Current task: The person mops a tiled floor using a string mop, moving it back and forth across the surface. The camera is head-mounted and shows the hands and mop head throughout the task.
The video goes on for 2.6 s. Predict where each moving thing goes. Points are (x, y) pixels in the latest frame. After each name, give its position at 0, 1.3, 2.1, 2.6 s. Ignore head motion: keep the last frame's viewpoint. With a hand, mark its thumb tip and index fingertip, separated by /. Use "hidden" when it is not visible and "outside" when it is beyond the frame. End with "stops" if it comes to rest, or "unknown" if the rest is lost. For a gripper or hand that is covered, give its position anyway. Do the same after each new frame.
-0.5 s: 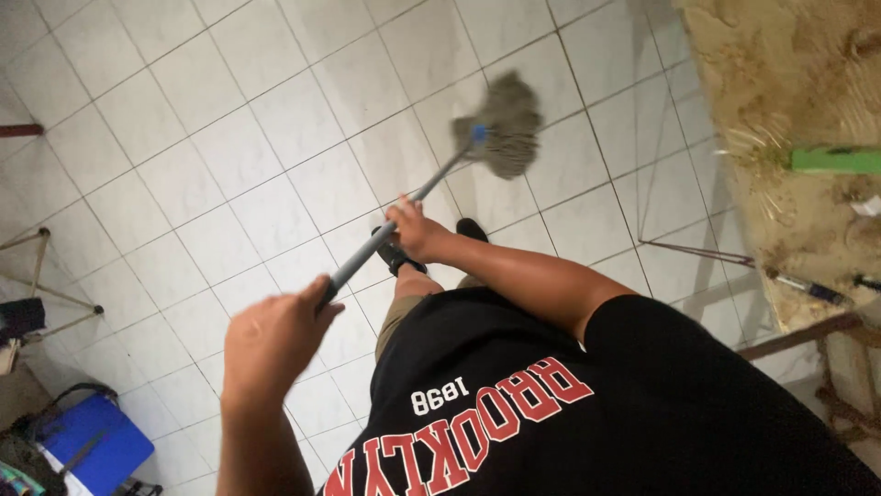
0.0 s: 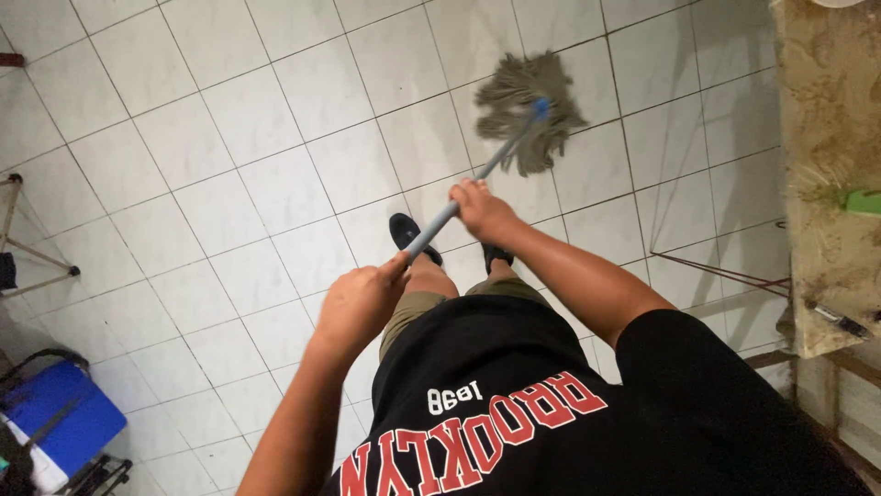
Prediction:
string mop with gray handle: (498, 157) (501, 79) (479, 22) outside
left hand: (406, 278)/(409, 256) (391, 204)/(398, 182) (334, 136)/(337, 113) (476, 59)/(476, 48)
right hand: (449, 208)/(453, 196) (454, 147)/(454, 137) (419, 108)/(410, 95) (517, 60)/(537, 34)

